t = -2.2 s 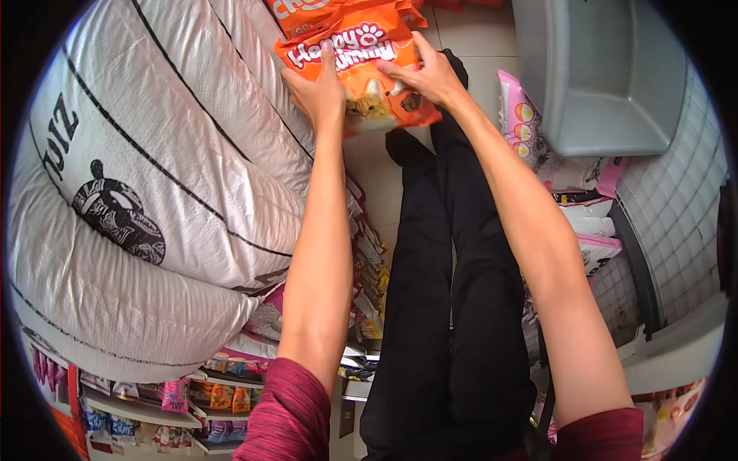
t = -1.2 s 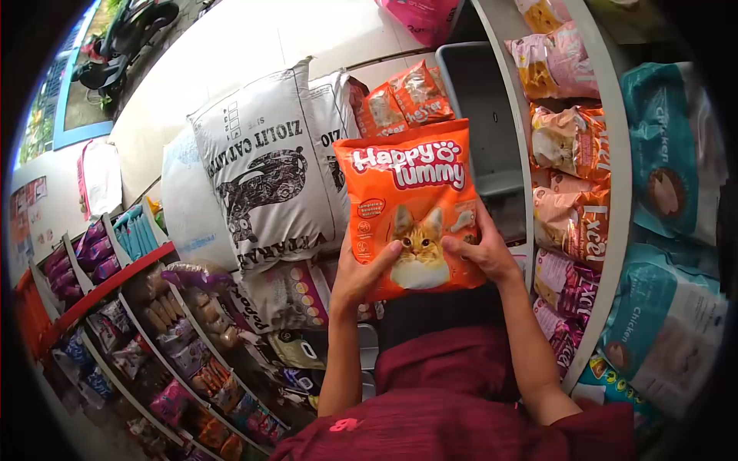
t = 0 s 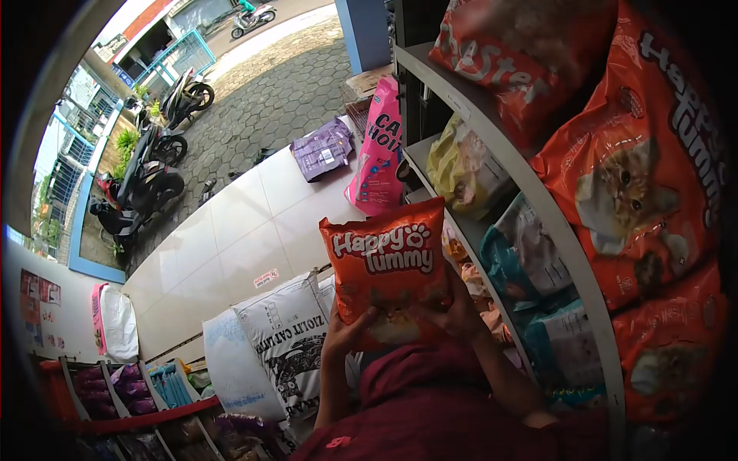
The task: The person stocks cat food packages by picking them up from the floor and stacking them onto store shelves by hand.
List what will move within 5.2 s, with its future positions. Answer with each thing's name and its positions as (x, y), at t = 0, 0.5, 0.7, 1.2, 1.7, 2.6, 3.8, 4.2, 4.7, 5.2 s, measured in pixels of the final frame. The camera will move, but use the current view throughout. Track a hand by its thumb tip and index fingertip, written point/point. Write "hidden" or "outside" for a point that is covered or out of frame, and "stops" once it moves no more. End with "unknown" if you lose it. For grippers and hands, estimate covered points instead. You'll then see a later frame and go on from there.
orange Happy Tummy cat food bag: (389, 277) (402, 253) (407, 246) (391, 207) (381, 118) (435, 71) hidden hidden hidden hidden
left hand: (373, 310)/(358, 283) (375, 288)/(355, 259) (375, 282)/(357, 254) (366, 253)/(349, 206) (357, 179)/(355, 131) (361, 136)/(377, 63) unknown
right hand: (414, 310)/(435, 251) (427, 295)/(446, 239) (430, 290)/(450, 232) (415, 269)/(449, 201) (398, 202)/(451, 149) (420, 233)/(563, 199) unknown

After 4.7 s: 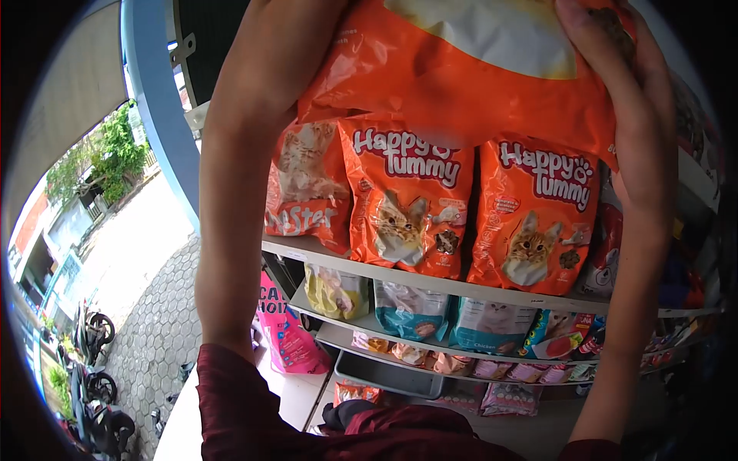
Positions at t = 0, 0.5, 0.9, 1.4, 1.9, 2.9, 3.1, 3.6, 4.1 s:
orange Happy Tummy cat food bag: (473, 29) (405, 29) (250, 160) (232, 404) outside outside outside (310, 448) hidden
orange Chester cat food bag: (307, 179) (307, 179) (307, 179) (307, 179) (307, 179) (307, 179) (307, 179) (307, 179) (311, 160)
left hand: (416, 5)/outside (272, 5)/outside (153, 178)/(162, 129) (195, 408)/(194, 392) outside outside outside (252, 328)/(251, 314) (279, 174)/(268, 170)
right hand: outside outside (344, 185)/(365, 86) (272, 343)/(258, 311) outside outside (347, 459)/(325, 437) (322, 332)/(318, 286) (297, 209)/(326, 160)

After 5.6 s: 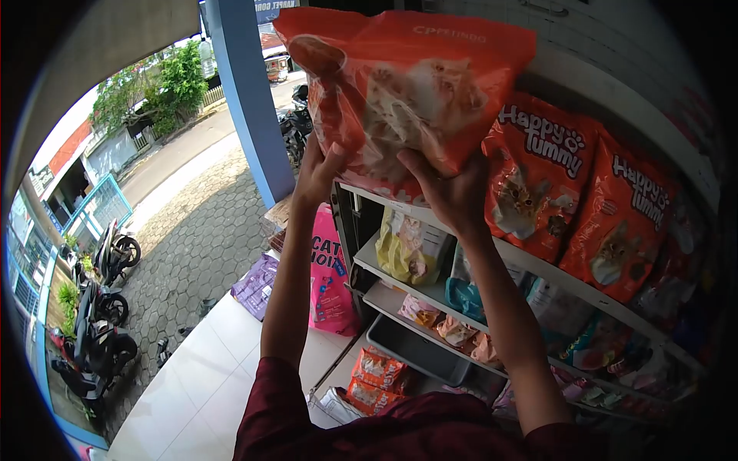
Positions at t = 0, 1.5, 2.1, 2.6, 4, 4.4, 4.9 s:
orange Chester cat food bag: (404, 104) (575, 184) hidden (647, 96) (653, 98) stops
orange Chester cat food bag: hidden hidden (491, 126) (491, 126) (491, 126) (491, 126) (423, 110)
left hand: (339, 130)/(337, 112) (545, 336)/(482, 201) unknown
right hand: (403, 162)/(433, 123) (613, 319)/(672, 240) unknown

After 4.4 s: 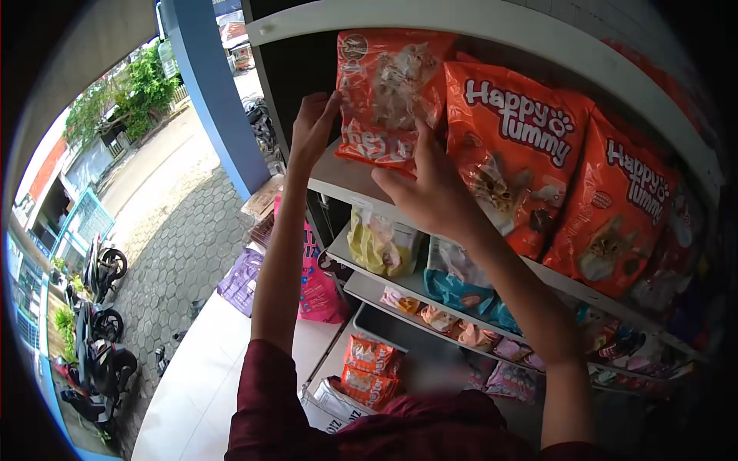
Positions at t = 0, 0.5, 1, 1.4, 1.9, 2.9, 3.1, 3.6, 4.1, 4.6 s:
orange Chester cat food bag: (390, 98) (380, 96) (284, 109) (334, 56) hidden (649, 58) (649, 59) (670, 64) hidden hidden
left hand: (338, 97)/(331, 97) (340, 105)/(350, 105) (258, 133)/(275, 121) (263, 186)/(251, 153) (658, 95)/(582, 7) (632, 16)/(617, 25) (644, 30)/(625, 32) unknown
right hand: (380, 172)/(420, 116) (381, 128)/(445, 106) (336, 152)/(353, 118) (442, 172)/(519, 94) unknown

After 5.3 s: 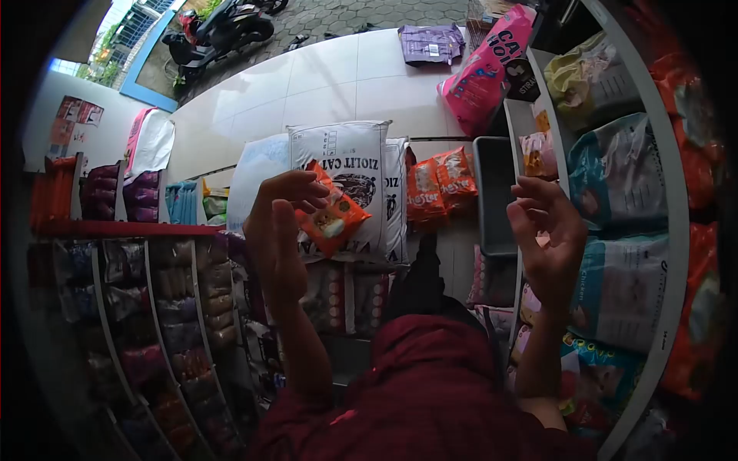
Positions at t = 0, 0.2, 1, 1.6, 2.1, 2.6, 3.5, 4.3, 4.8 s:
orange Happy Tummy cat food bag: (331, 212) (331, 212) (334, 224) (409, 202) (528, 48) hidden hidden hidden hidden
left hand: (281, 198)/(309, 179) (267, 213)/(285, 204) (326, 233)/(327, 232) (399, 240)/(391, 216) (474, 76)/(466, 39) unknown
right hand: (516, 210)/(521, 185) (437, 207)/(438, 190) (337, 223)/(347, 208) (426, 235)/(444, 204) (523, 116)/(578, 91) unknown

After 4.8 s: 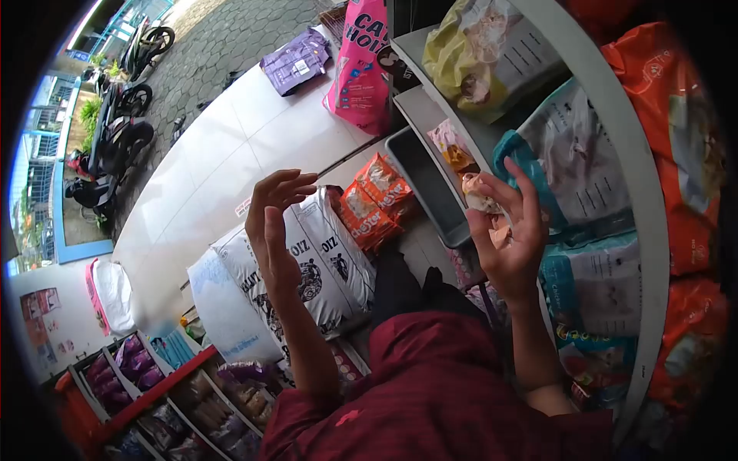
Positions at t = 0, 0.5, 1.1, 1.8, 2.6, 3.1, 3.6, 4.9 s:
orange Chester cat food bag: (363, 214) (363, 214) (358, 209) (360, 214) (390, 228) (407, 260) (428, 224) hidden
left hand: (267, 201)/(295, 172) (353, 239)/(360, 238) (354, 219)/(344, 227) (357, 225)/(356, 238) (381, 239)/(371, 234) (385, 294)/(350, 269) (329, 286)/(279, 204) unknown
right hand: (477, 214)/(504, 167) (401, 227)/(405, 214) (370, 217)/(379, 204) (361, 222)/(367, 211) (401, 229)/(403, 220) (443, 284)/(458, 241) (474, 388)/(589, 317) unknown

